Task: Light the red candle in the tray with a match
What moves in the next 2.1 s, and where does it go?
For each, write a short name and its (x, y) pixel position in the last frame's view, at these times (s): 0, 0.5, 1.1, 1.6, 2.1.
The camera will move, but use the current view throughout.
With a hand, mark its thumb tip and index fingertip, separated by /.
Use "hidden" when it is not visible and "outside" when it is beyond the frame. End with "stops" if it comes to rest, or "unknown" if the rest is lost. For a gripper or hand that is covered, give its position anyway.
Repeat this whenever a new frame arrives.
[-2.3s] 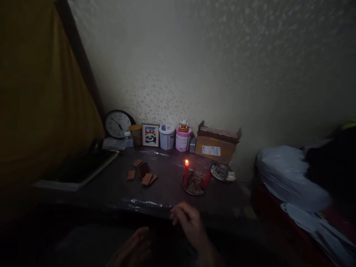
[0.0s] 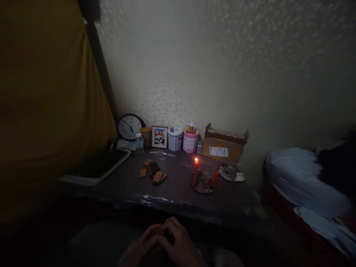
right hand: (162, 237)/(161, 236) (161, 237)/(161, 236) (161, 237)/(161, 235) (164, 231)/(163, 226) (167, 228)/(165, 223)

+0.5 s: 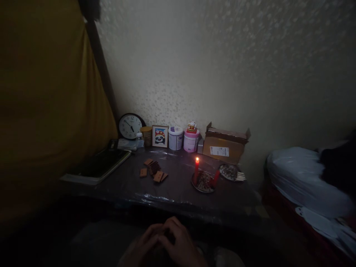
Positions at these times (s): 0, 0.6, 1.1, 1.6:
right hand: (162, 237)/(161, 236) (162, 236)/(161, 235) (165, 230)/(164, 225) (167, 228)/(166, 223)

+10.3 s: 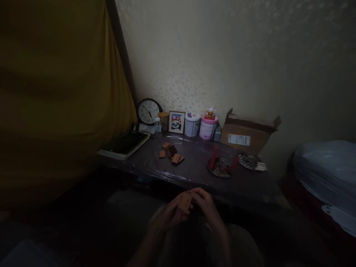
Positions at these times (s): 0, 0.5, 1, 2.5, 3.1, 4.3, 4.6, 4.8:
small brown matchbox: (185, 202) (185, 202) (184, 204) (184, 206) (184, 206) (185, 200) (182, 196) (181, 195)
right hand: (192, 193)/(189, 194) (193, 192)/(192, 192) (192, 197)/(189, 200) (193, 202)/(191, 204) (194, 202)/(193, 205) (196, 194)/(195, 197) (189, 201)/(188, 203) (187, 203)/(185, 205)

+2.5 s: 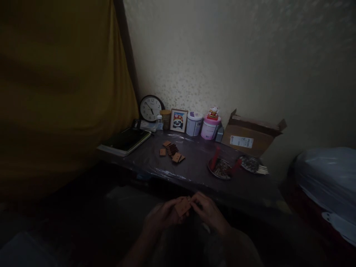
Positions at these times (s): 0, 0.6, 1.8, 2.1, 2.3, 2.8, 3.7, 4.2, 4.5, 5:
small brown matchbox: (183, 206) (184, 206) (184, 200) (182, 196) (180, 195) (182, 196) stops
right hand: (192, 202)/(190, 204) (193, 202)/(192, 205) (196, 195)/(195, 197) (188, 202)/(188, 204) (187, 204)/(185, 205) (187, 202)/(186, 205) (188, 200)/(187, 203) (197, 195)/(193, 197) stops

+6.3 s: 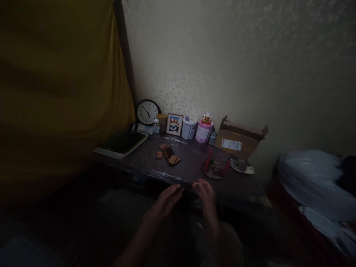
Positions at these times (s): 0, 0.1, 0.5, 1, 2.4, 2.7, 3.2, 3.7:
left hand: (175, 190)/(179, 187) (177, 188)/(181, 186) (181, 185)/(183, 182) (183, 185)/(185, 182) (183, 188)/(185, 183) (183, 189)/(184, 184) (184, 187)/(185, 183) (184, 185)/(185, 182)

